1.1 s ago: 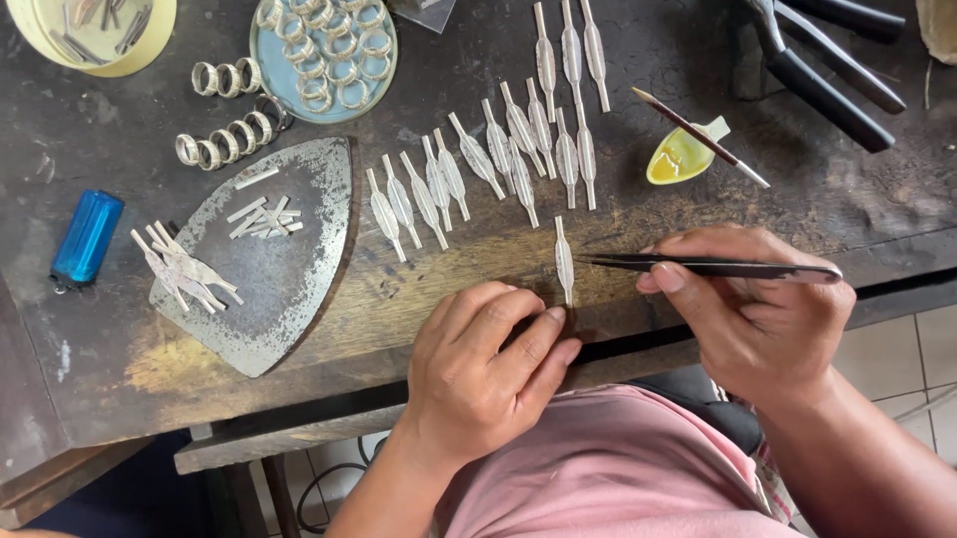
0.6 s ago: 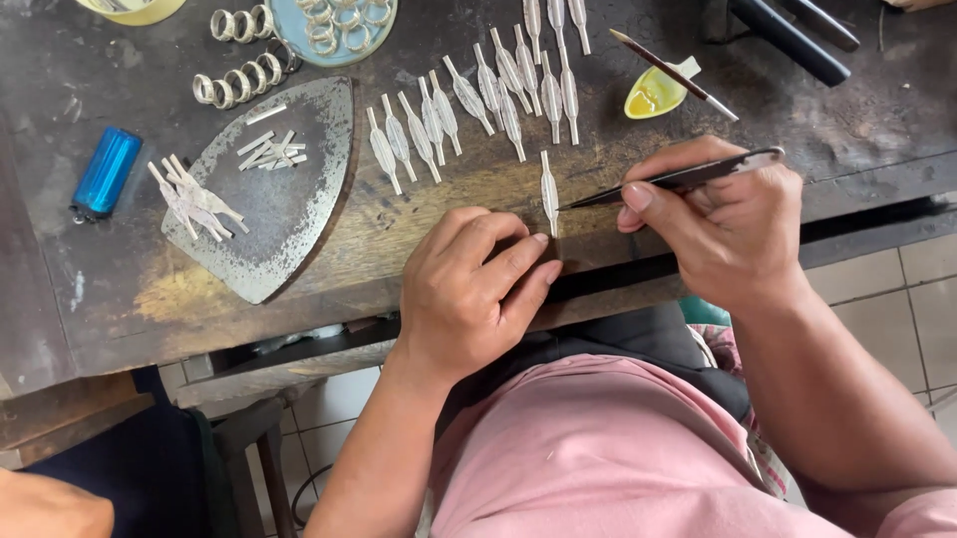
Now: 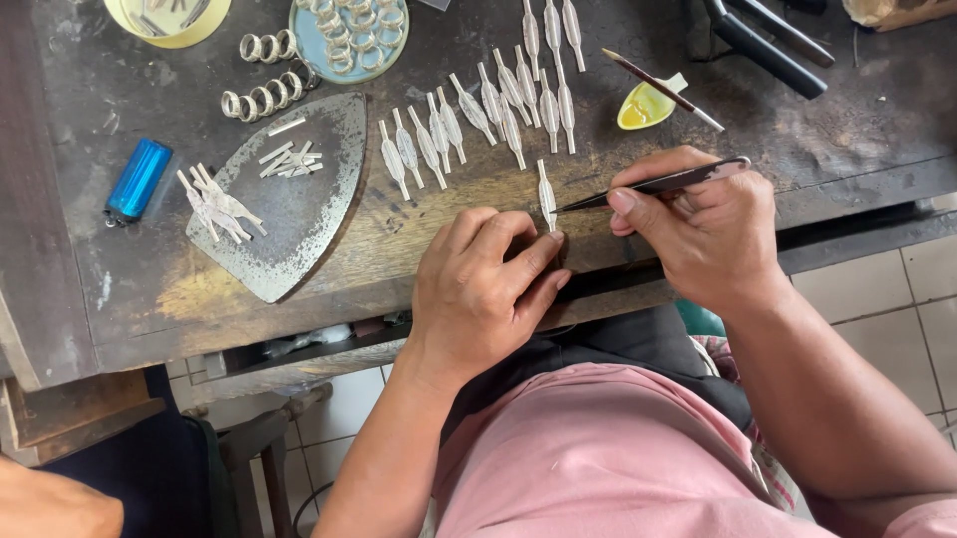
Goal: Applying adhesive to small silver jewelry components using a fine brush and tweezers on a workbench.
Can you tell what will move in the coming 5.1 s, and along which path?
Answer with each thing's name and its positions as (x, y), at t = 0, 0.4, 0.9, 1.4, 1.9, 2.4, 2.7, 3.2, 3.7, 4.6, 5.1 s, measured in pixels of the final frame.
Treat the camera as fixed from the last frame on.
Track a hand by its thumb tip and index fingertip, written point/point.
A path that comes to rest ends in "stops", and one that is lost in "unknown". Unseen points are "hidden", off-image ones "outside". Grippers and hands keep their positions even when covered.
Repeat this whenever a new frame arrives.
left hand: (570, 265)/(555, 240) (569, 250)/(556, 225) (564, 239)/(554, 219) stops
right hand: (613, 190)/(617, 195) (623, 190)/(626, 182) (612, 198)/(621, 189) (615, 199)/(623, 190) (616, 199)/(625, 190) (619, 188)/(629, 178) (614, 193)/(627, 176) (617, 188)/(625, 175) (617, 196)/(625, 186) stops

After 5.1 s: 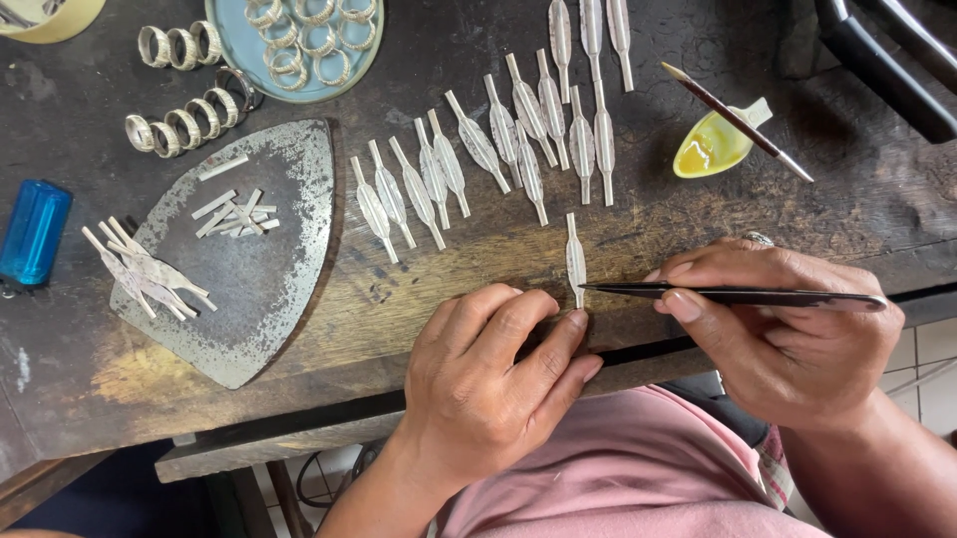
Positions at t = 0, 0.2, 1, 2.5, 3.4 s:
right hand: (671, 286)/(680, 276) (672, 287)/(686, 272) (672, 268)/(686, 255) (661, 276)/(681, 261) (671, 286)/(688, 278)

